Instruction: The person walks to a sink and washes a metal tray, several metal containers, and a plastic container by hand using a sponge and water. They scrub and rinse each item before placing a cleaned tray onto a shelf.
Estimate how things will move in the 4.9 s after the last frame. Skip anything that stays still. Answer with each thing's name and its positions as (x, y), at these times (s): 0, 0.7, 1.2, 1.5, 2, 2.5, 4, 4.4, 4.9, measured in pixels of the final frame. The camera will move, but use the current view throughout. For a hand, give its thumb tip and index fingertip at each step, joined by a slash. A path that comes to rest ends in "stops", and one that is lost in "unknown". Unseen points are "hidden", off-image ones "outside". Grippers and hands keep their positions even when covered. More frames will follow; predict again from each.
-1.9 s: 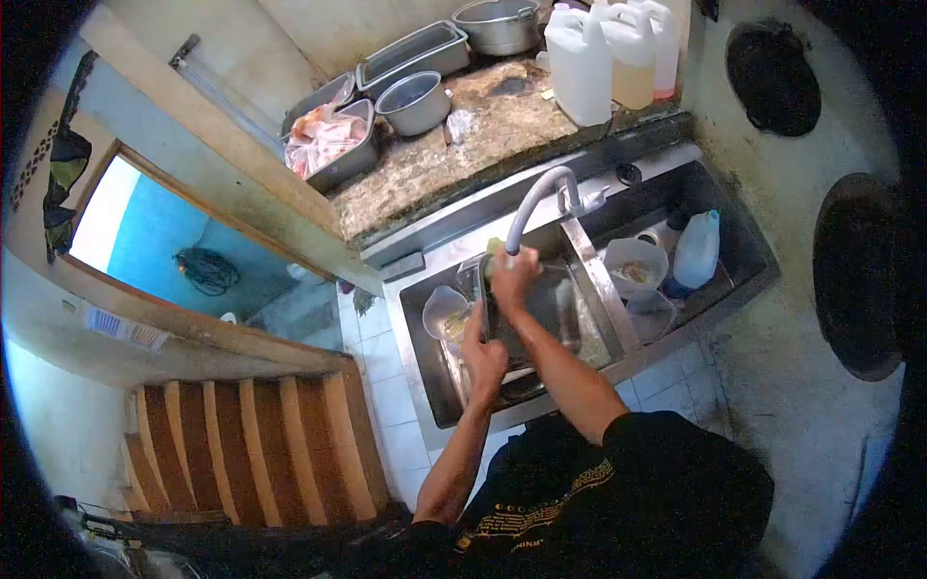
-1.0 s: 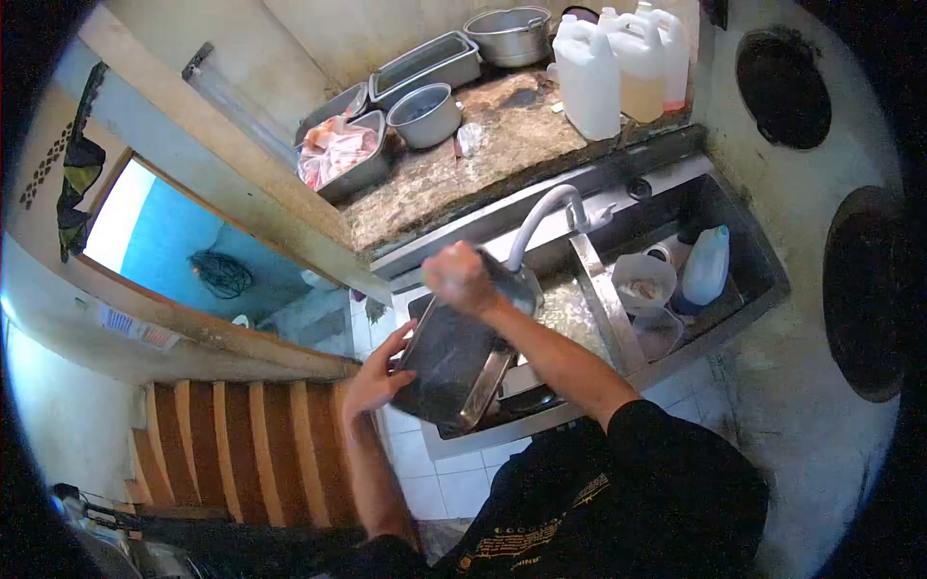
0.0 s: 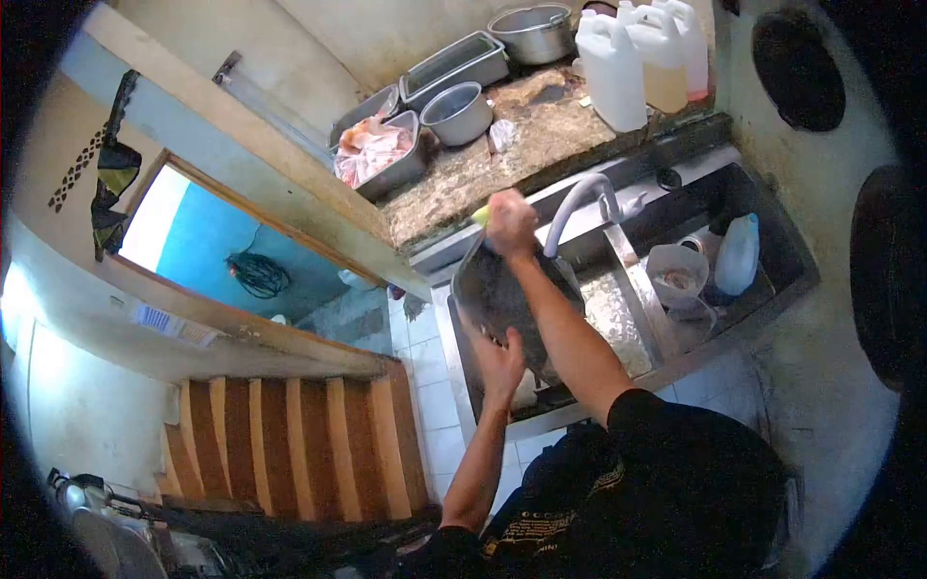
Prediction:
rectangular metal tray: (510, 307) (469, 326) (542, 315) (518, 317) (435, 382) (444, 402) (580, 371) (580, 364) (592, 321)
yellow sponge: (482, 216) (459, 263) (492, 290) (495, 307) (498, 330) (498, 330) (662, 274) (653, 275) (619, 274)
left hand: (499, 335)/(461, 302) (435, 366)/(420, 343) (504, 333)/(500, 326) (487, 349)/(478, 338) (421, 426)/(404, 420) (428, 445)/(412, 445) (557, 414)/(541, 408) (574, 403)/(544, 400) (583, 355)/(539, 333)
right hand: (488, 202)/(489, 209) (440, 264)/(450, 257) (539, 293)/(529, 280) (590, 313)/(588, 301) (565, 316)/(556, 307) (562, 328)/(561, 325) (661, 277)/(661, 267) (656, 269)/(653, 256) (628, 273)/(628, 257)

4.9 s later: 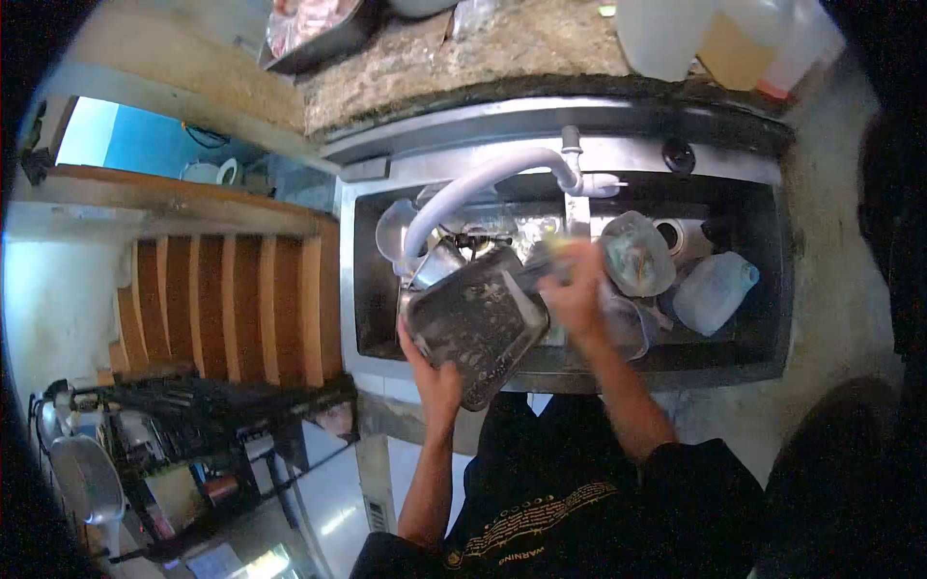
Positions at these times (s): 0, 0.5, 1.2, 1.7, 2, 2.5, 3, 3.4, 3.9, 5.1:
rectangular metal tray: (475, 324) (471, 337) (363, 328) (375, 315) (398, 333) (396, 301) (441, 284) (445, 284) (439, 286) (397, 303)
yellow sponge: (553, 253) (411, 269) (394, 251) (430, 197) (364, 235) (407, 227) (388, 247) (392, 262) (408, 256) (467, 241)
left hand: (446, 363)/(402, 320) (413, 354)/(377, 313) (350, 367)/(306, 324) (365, 383)/(332, 346) (355, 368)/(357, 337) (338, 305)/(330, 293) (347, 303)/(373, 282) (356, 299)/(365, 281) (382, 323)/(369, 298) (396, 361)/(359, 326)
right hand: (549, 281)/(559, 260) (406, 276)/(416, 260) (368, 272)/(377, 247) (400, 232)/(412, 198) (353, 279)/(331, 268) (380, 257)/(390, 230) (362, 283)/(360, 245) (378, 295)/(367, 276) (403, 287)/(385, 263) (448, 267)/(455, 252)

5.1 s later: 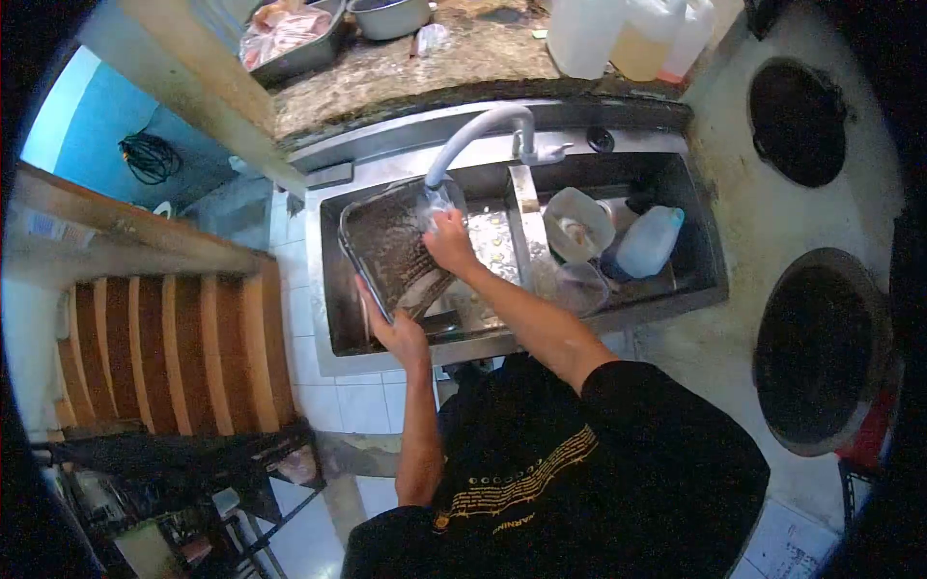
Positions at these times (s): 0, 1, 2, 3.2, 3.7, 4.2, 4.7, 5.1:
rectangular metal tray: (401, 249) (460, 254) (449, 238) (415, 247) (419, 233) (384, 220) (403, 201) (403, 189)
yellow sponge: (436, 221) hidden hidden (585, 234) stops
left hand: (402, 310)/(364, 277) (457, 227)/(448, 201) (454, 208)/(444, 183) (418, 232)/(442, 223) (444, 268)/(441, 263) (448, 246)/(447, 242) (462, 243)/(463, 244) (437, 234)/(435, 247)
right hand: (429, 235)/(433, 223) (549, 209)/(549, 176) (469, 193)/(478, 200) (445, 231)/(463, 211) (479, 233)/(474, 229) (419, 206)/(420, 193) (457, 206)/(466, 191) (466, 214)/(473, 195)

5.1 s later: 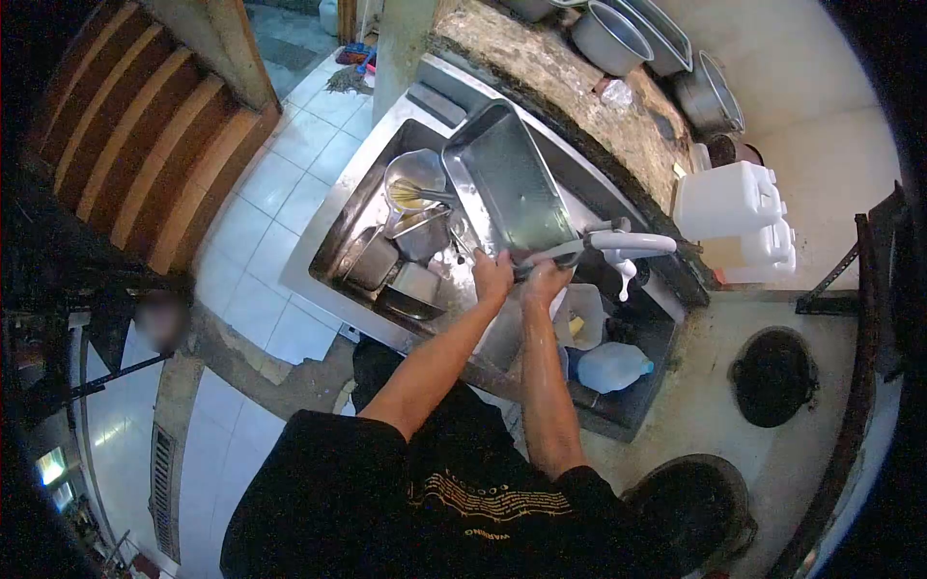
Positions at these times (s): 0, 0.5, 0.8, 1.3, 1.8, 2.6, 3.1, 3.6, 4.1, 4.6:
rectangular metal tray: (507, 188) (528, 255) (473, 238) (463, 280) (526, 270) (537, 313) (506, 287) (530, 331) (654, 466) (787, 439)
left hand: (504, 251)/(486, 255) (476, 227)/(457, 227) (514, 260)/(506, 239) (527, 238)/(517, 234) (555, 251)/(540, 226) (499, 241)/(503, 231) (547, 297)/(561, 268) (509, 251)/(510, 257) (442, 281)/(428, 253) (361, 298)/(353, 272)
right hand: (540, 257)/(555, 246) (558, 302)/(588, 285) (546, 250)/(551, 246) (520, 281)/(534, 265) (567, 306)/(590, 272) (557, 356)/(562, 345) (544, 242)/(539, 248) (589, 344)/(576, 344) (658, 464)/(679, 445) unknown

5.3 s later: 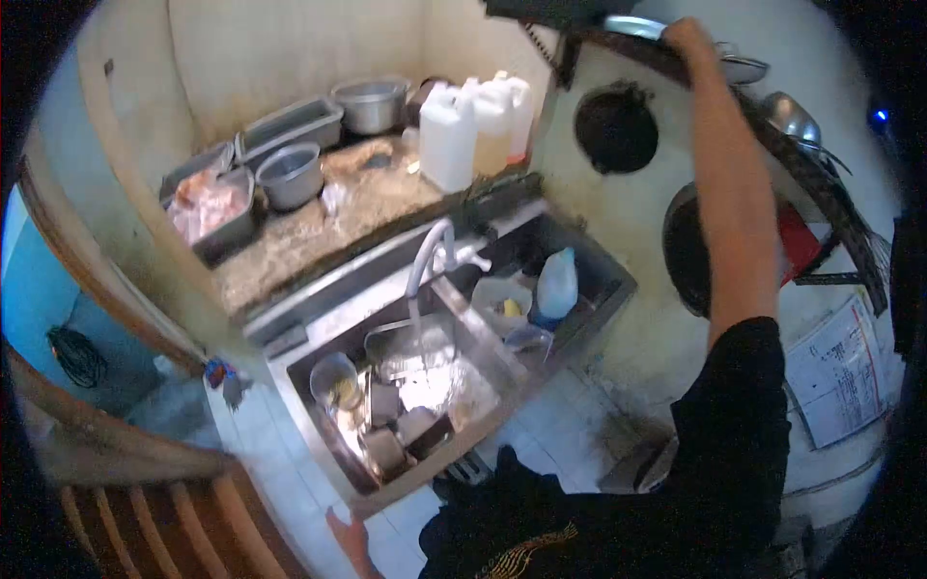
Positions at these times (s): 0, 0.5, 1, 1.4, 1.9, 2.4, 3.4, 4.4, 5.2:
wire mesh rack: (410, 345) (410, 345) (414, 352) (396, 327) (406, 339) (383, 324) (394, 321) (395, 335) (381, 326)
left hand: (356, 510)/(330, 507) (400, 429)/(393, 428) (459, 399)/(445, 396) (429, 340)/(423, 333) (407, 334)/(414, 329) (382, 301)/(388, 299) (385, 355)/(402, 347) (394, 302)/(400, 299) (378, 368)/(389, 358)
right hand: (664, 25)/(671, 31) (481, 322)/(481, 319) (437, 335)/(436, 331) (440, 330)/(441, 317) (423, 314)/(434, 293) (379, 297)/(383, 309) (428, 308)/(429, 311) (379, 284)/(383, 302) (413, 298)/(418, 319)

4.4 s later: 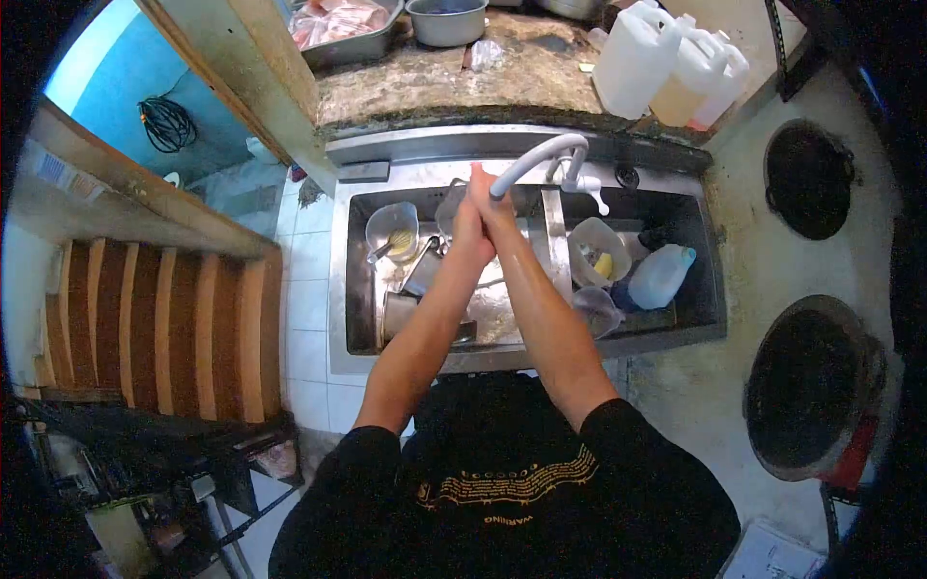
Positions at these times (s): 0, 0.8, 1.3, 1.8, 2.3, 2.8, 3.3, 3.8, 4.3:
wire mesh rack: (466, 224) (459, 206) (468, 227) (465, 244) (458, 224) (454, 194) (382, 187) hidden hidden
left hand: (483, 192)/(491, 192) (430, 248)/(447, 244) (455, 250)/(469, 246) (497, 207)/(489, 190) (428, 224)/(434, 224) (427, 246)/(440, 246) (388, 217)/(390, 193) (356, 281)/(348, 250) (377, 326)/(368, 305)
right hand: (475, 165)/(472, 185) (507, 198)/(501, 221) (514, 233)/(507, 246) (485, 182)/(482, 188) (500, 242)/(498, 249) (494, 218)/(496, 224) (428, 216)/(398, 154) unknown

